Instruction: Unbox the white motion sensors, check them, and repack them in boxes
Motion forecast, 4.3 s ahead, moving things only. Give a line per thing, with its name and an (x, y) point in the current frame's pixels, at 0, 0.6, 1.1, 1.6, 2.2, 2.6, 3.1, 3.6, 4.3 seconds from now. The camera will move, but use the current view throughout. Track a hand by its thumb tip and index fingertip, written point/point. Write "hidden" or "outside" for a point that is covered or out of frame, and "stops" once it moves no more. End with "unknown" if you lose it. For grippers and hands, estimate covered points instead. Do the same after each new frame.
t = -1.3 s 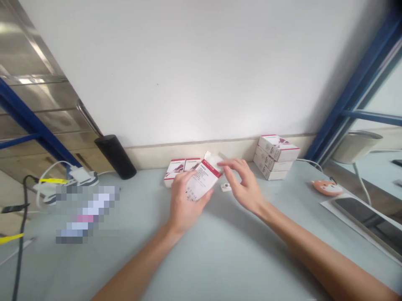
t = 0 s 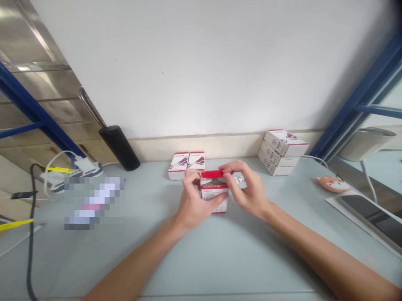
red and white sensor box: (214, 191) (215, 192) (222, 195) (220, 197) (220, 199) (220, 201) (219, 203) (218, 194) (217, 196)
white mounting bracket: (238, 180) (238, 180) (236, 166) (234, 157) (223, 188) (211, 186) (213, 185) (214, 185) (216, 188)
small white swivel piece: hidden hidden hidden (241, 180) (241, 180) (241, 180) (241, 180) (241, 180) (226, 190)
left hand: (223, 195)/(202, 176) (212, 188)/(213, 177) (217, 197)/(212, 172) (211, 195)/(217, 192) (217, 201)/(215, 184) (219, 201)/(213, 188) (216, 201)/(209, 187) (213, 190)/(213, 172) (216, 193)/(214, 167)
right hand: (226, 177)/(224, 175) (226, 186)/(223, 185) (236, 158)/(234, 170) (235, 162)/(236, 159) (222, 197)/(224, 196) (216, 193)/(219, 191) (222, 196)/(213, 199) (243, 168)/(241, 168) (229, 191)/(225, 184)

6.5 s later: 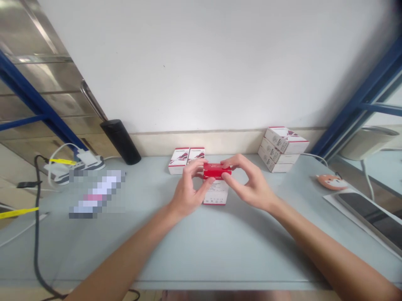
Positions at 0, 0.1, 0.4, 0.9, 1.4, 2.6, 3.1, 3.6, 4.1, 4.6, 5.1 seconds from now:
red and white sensor box: (216, 184) (216, 184) (215, 183) (215, 182) (215, 164) (176, 152) stops
red and white sensor box: (293, 143) (293, 143) (293, 143) (293, 143) (293, 143) (289, 142) (243, 143) (216, 170) (213, 184) (221, 185) (214, 188)
left hand: (211, 181)/(204, 165) (212, 181)/(209, 168) (208, 179)/(211, 171) (201, 172)/(205, 169) (210, 170)/(195, 154) (181, 160)/(169, 149) (183, 160)/(171, 149) (205, 171)/(194, 154) (217, 187)/(204, 161) (222, 201)/(226, 187) (217, 191)/(202, 175)
right hand: (225, 175)/(224, 172) (226, 174)/(225, 173) (224, 178)/(225, 178) (218, 186)/(213, 170) (218, 179)/(219, 162) (277, 144)/(290, 131) (254, 147)/(253, 141) (233, 163)/(216, 165) (225, 174)/(219, 170) (236, 157)/(232, 167) (234, 177)/(225, 171)

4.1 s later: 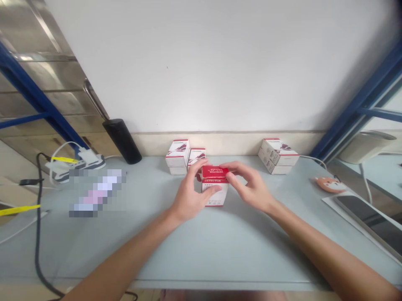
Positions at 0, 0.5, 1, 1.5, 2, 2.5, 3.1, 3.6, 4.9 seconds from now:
red and white sensor box: (214, 185) (222, 186) (215, 189) (215, 190) (215, 190) (213, 193) (216, 192) (218, 189) (209, 177)
white mounting bracket: hidden hidden (210, 179) (212, 181) (213, 180) (211, 180) (218, 184) hidden hidden
left hand: (219, 187)/(206, 162) (223, 201)/(228, 188) (218, 191)/(203, 175) (220, 194)/(210, 176) (203, 180)/(203, 171) (207, 183)/(207, 163) (212, 190)/(212, 169) (209, 185)/(209, 163) (212, 186)/(212, 168)
right hand: (227, 175)/(220, 171) (238, 159)/(234, 168) (236, 178)/(226, 172) (237, 182)/(222, 175) (232, 181)/(228, 174) (220, 185)/(213, 176) (220, 188)/(215, 184) (237, 170)/(236, 174) (223, 186)/(216, 179)

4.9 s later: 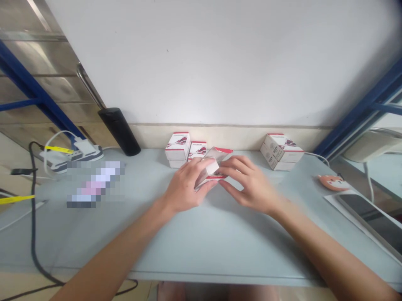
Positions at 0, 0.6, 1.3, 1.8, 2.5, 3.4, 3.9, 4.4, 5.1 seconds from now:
red and white sensor box: (210, 172) (210, 173) (214, 173) (221, 181) (212, 157) (223, 152) stops
white motion sensor: hidden hidden hidden hidden (267, 140) (220, 174) (226, 184) (210, 180) (214, 187)
clear plastic bag: hidden hidden hidden hidden (257, 142) (222, 169) (240, 167) (223, 138) (224, 141)
left hand: (213, 181)/(214, 163) (209, 178)/(208, 162) (214, 183)/(213, 161) (214, 195)/(226, 169) (212, 172)/(212, 151) (218, 174)/(223, 175) (219, 177)/(230, 178) (208, 169)/(219, 172) (208, 179)/(222, 175)
right hand: (224, 182)/(217, 174) (246, 160)/(248, 161) (230, 165)/(225, 166) (233, 172)/(228, 170) (282, 135)/(279, 140) (237, 156)/(233, 160) (257, 141)/(256, 150) (233, 129)/(234, 130) (228, 167)/(226, 180)

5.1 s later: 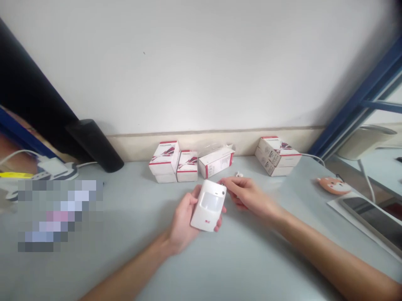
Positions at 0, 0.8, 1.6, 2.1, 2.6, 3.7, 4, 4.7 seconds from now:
white motion sensor: (209, 207) (212, 216) (212, 206) (213, 210) (214, 210) (203, 197) (190, 180) (201, 190)
clear plastic bag: (215, 150) (215, 150) (215, 150) (215, 150) (215, 150) (215, 150) (217, 150) (223, 161)
left hand: (201, 197)/(216, 190) (207, 202)/(221, 211) (205, 197)/(220, 197) (204, 201)/(220, 199) (206, 200)/(214, 202) (197, 189)/(207, 185) (185, 177)/(194, 167) (191, 186)/(204, 180)
right hand: (222, 181)/(221, 196) (291, 133)/(288, 142) (288, 140)/(282, 138) (284, 140)/(285, 131) (291, 138)/(289, 132) (232, 191)/(220, 172) (225, 147)/(227, 141) (242, 149)/(241, 153)

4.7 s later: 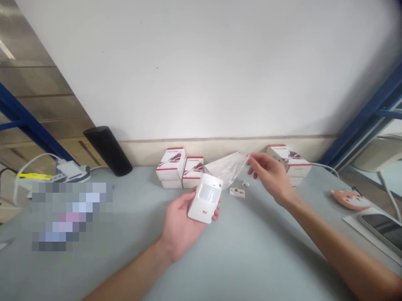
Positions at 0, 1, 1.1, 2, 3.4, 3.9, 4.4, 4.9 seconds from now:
white motion sensor: (206, 198) (203, 196) (204, 198) (210, 197) (219, 202) (216, 208) (196, 186) (201, 181)
clear plastic bag: (229, 169) (227, 169) (229, 170) (216, 164) (221, 197) (216, 205) (196, 183) (202, 181)
left hand: (196, 193)/(209, 188) (195, 191)/(203, 177) (196, 192)/(205, 177) (203, 191)/(204, 189) (222, 223)/(217, 192) (225, 224)/(222, 211) (195, 177)/(205, 172) (207, 192)/(207, 177)
right hand: (248, 157)/(247, 161) (249, 159)/(248, 160) (250, 158)/(248, 159) (221, 189)/(214, 190) (229, 221)/(225, 213) (220, 233)/(214, 215) (222, 184)/(221, 183) (222, 184)/(224, 184)

